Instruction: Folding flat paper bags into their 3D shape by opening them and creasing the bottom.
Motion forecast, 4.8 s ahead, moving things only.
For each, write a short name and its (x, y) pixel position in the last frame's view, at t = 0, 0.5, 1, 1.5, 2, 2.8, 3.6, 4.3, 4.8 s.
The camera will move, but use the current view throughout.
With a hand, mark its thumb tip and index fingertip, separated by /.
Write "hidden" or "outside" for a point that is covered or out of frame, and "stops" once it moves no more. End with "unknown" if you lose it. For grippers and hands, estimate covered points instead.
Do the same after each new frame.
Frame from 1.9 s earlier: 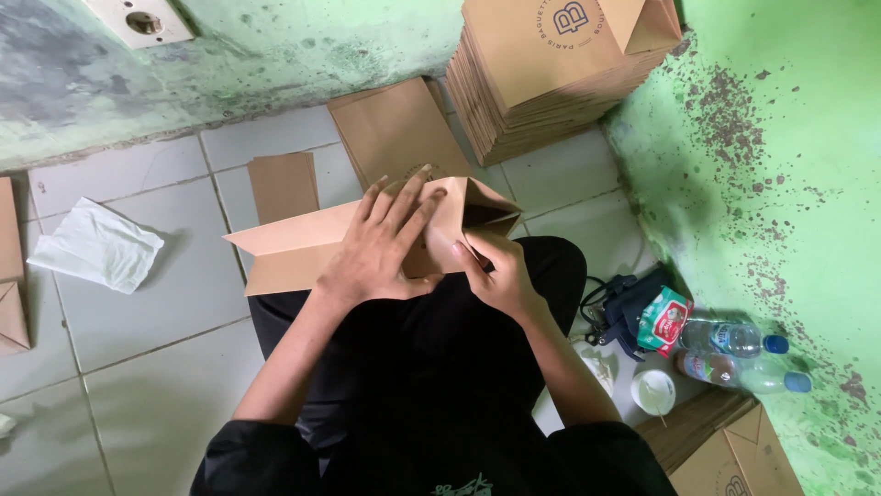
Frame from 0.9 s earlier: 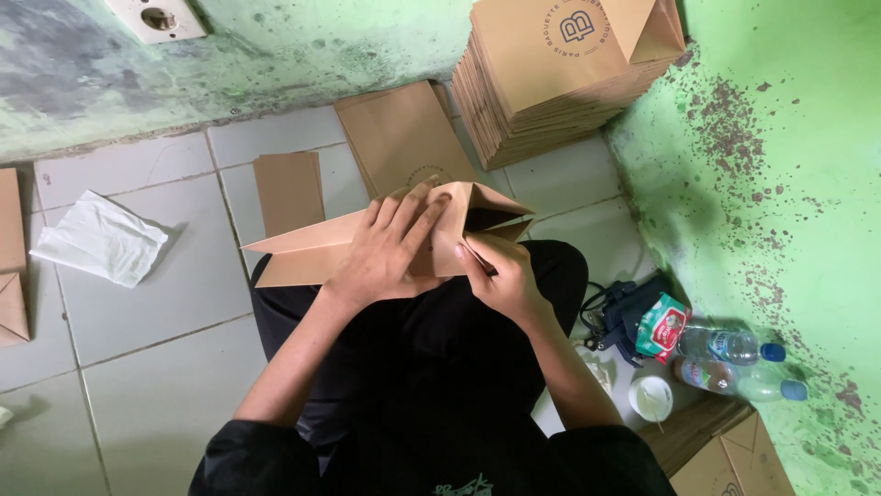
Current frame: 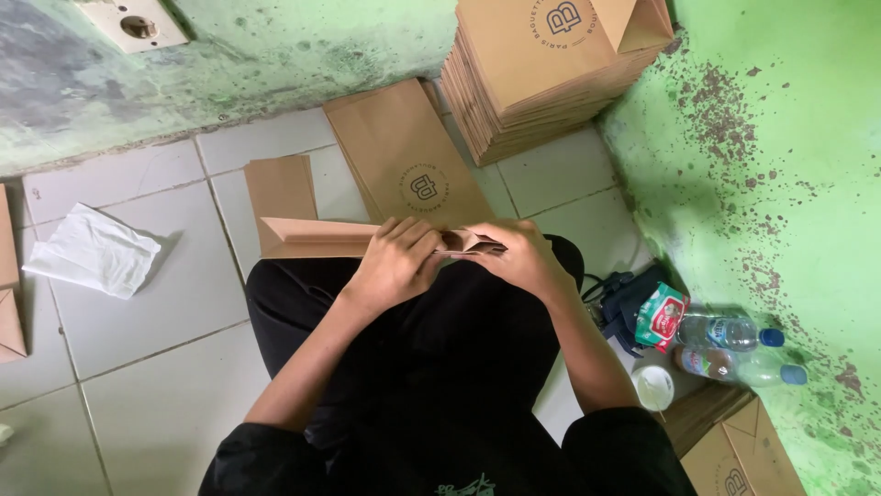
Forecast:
brown paper bag with logo: (379, 240) (373, 244) (375, 242) (375, 244) (381, 250) (381, 239) (413, 139) (398, 153) (397, 167)
left hand: (447, 248)/(434, 255) (434, 243)/(446, 247) (428, 240)/(444, 246) (430, 247)/(453, 246) (422, 247)/(446, 253) (420, 241)/(418, 253) (388, 185)/(410, 187) (383, 204)/(344, 158) (378, 256)/(380, 207)
right hand: (455, 255)/(460, 237) (461, 249)/(461, 235) (457, 250)/(454, 222) (453, 247)/(446, 223) (442, 252)/(431, 236) (445, 251)/(428, 236) (411, 220)/(405, 206) (430, 215)/(426, 176) (456, 224)/(422, 195)

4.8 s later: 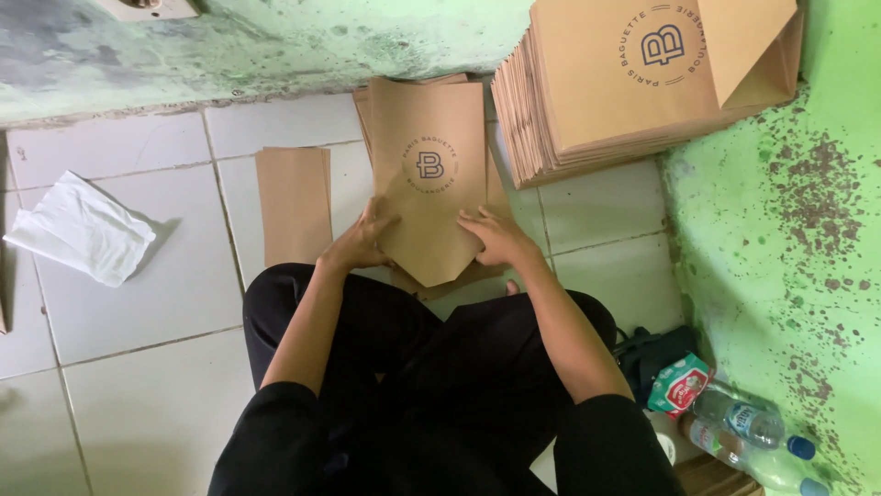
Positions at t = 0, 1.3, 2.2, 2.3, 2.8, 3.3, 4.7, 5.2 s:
brown paper bag with logo: (429, 179) (435, 185) (438, 192) (441, 192) (439, 195) (438, 193) (436, 200) (437, 200)
left hand: (393, 274)/(403, 219) (408, 211)/(413, 187) (401, 195)/(399, 157) (405, 194)/(405, 164) (417, 252)/(421, 214) (414, 245)/(419, 210) (399, 293)/(419, 246) (404, 294)/(413, 246)
right hand: (483, 256)/(453, 215) (455, 215)/(450, 181) (468, 196)/(470, 149) (471, 190)/(468, 164) (467, 233)/(457, 207) (438, 237)/(429, 205) (481, 267)/(445, 241) (481, 288)/(447, 248)

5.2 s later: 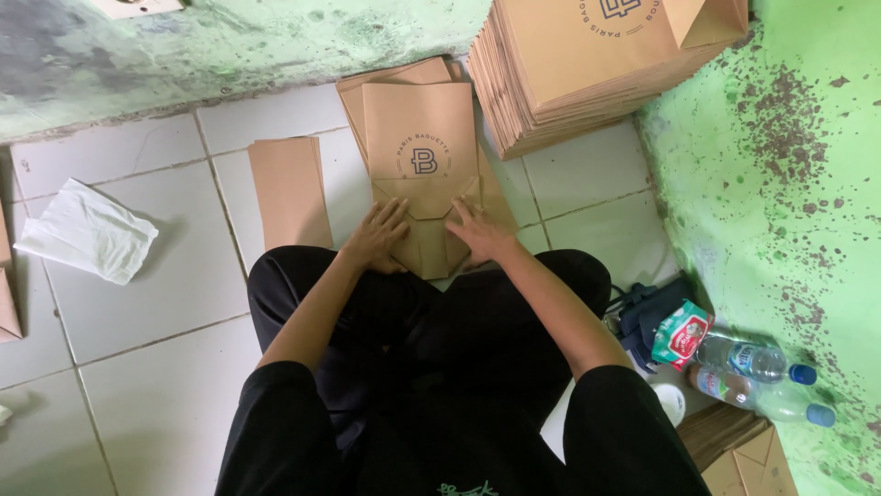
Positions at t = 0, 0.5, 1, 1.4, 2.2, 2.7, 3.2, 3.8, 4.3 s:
brown paper bag with logo: (424, 179) (424, 173) (424, 158) (422, 156) (420, 159) (420, 173) (421, 168) (413, 169) (395, 169)
left hand: (402, 275)/(406, 228) (389, 250)/(400, 228) (406, 230)/(414, 213) (420, 236)/(415, 207) (370, 226)/(383, 207) (405, 255)/(409, 195) (409, 228)/(422, 188) (347, 206)/(346, 182) (267, 225)/(255, 216)
right hand: (475, 259)/(438, 223) (459, 254)/(452, 226) (456, 212)/(437, 196) (427, 230)/(439, 201) (477, 230)/(462, 217) (451, 243)/(442, 193) (453, 219)/(431, 176) (447, 194)/(454, 155) (313, 216)/(326, 205)

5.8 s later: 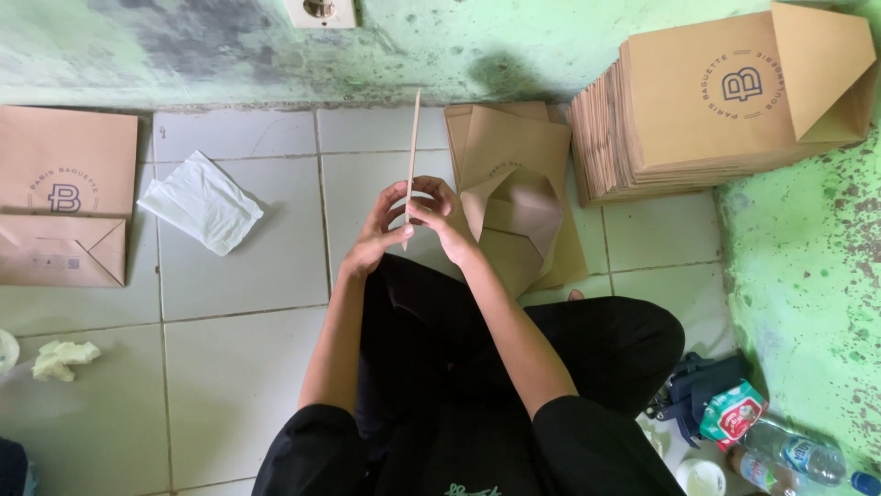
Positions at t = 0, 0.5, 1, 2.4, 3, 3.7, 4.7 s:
brown paper bag with logo: (509, 198) (509, 198) (509, 198) (509, 198) (509, 198) (509, 198) (535, 199)
stack of brown cardboard inserts: (413, 168) (410, 168) (393, 177) (349, 154) (364, 167) stops
brown rectangular cardboard insert: hidden hidden (398, 159) (429, 145) (481, 171) (477, 208) (528, 225)
left hand: (417, 227)/(404, 180) (426, 233)/(402, 179) (426, 224)/(384, 172) (371, 187)/(349, 171) (449, 213)/(445, 201) (436, 213)/(422, 199) (517, 238)/(493, 214)
right hand: (405, 204)/(415, 181) (407, 197)/(418, 168) (407, 196)/(415, 190) (448, 179)/(451, 177) (505, 197)/(506, 195) (539, 256)/(545, 242) (563, 230)/(572, 208)

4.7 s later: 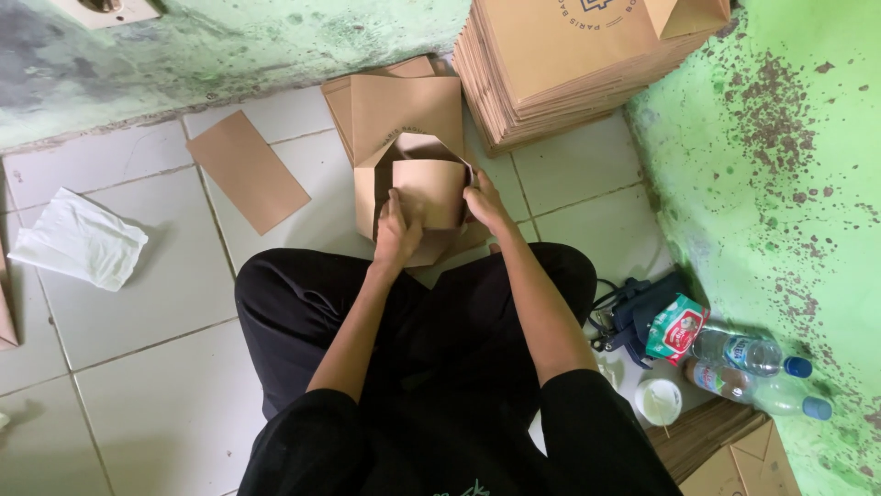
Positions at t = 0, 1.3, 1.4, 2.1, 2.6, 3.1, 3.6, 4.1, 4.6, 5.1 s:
brown paper bag with logo: (409, 165) (412, 165) (414, 161) (408, 158) (410, 159) (412, 161) (405, 163) (411, 165) (412, 168) (416, 147)
brown rectangular cardboard insert: (428, 193) (417, 200) (417, 198) (416, 216) (416, 216) (416, 216) hidden hidden hidden hidden
left hand: (420, 209)/(394, 190) (367, 190)/(375, 185) (372, 182)/(378, 182) (388, 207)/(393, 187) (388, 198)/(396, 191) (385, 181)/(381, 178) (401, 208)/(386, 189) (403, 259)/(405, 205) (393, 245)/(392, 219) (399, 211)/(397, 195)
right hand: (461, 190)/(472, 166) (445, 191)/(442, 167) (447, 188)/(449, 145) (413, 218)/(426, 194) (439, 163)/(443, 188) (459, 170)/(461, 172) (433, 201)/(439, 174) (430, 218)/(436, 206) (448, 257)/(441, 219) (443, 199)/(450, 180)

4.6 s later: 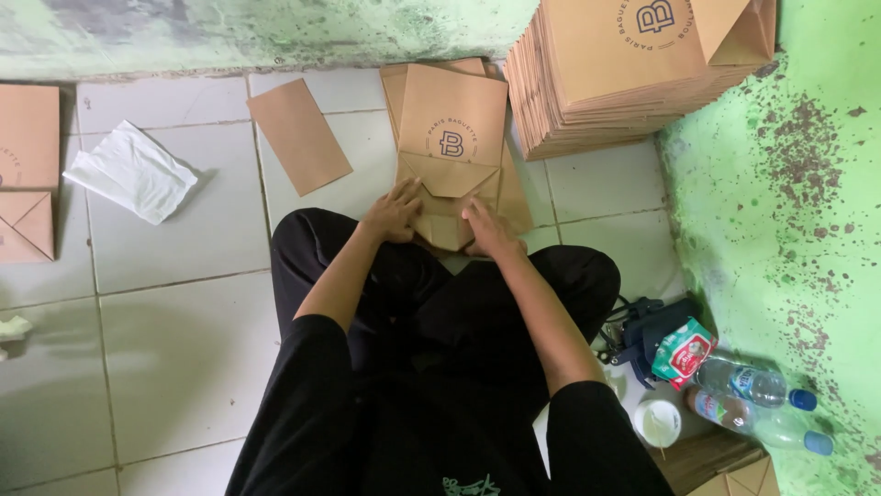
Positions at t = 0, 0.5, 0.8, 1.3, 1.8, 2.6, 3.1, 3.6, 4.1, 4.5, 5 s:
brown paper bag with logo: (450, 157) (455, 143) (453, 140) (450, 139) (454, 139) (452, 138) (457, 140) (452, 138) (450, 140) (454, 137) (458, 136)
left hand: (414, 233)/(418, 208) (426, 201)/(427, 186) (434, 212)/(432, 188) (411, 210)/(425, 189) (416, 213)/(432, 197) (404, 214)/(424, 188) (415, 213)/(438, 194) (442, 222)/(464, 195) (446, 227)/(468, 192) (438, 213)/(460, 184) (434, 186)/(429, 202)
right hand: (466, 253)/(465, 214) (471, 195)/(480, 179) (452, 211)/(471, 196) (483, 216)/(481, 197) (484, 207)/(482, 201) (432, 198)/(443, 183) (448, 176)/(455, 175) (470, 192)/(473, 186) (473, 206)/(470, 195) (506, 239)/(493, 212) (497, 195)/(498, 195)

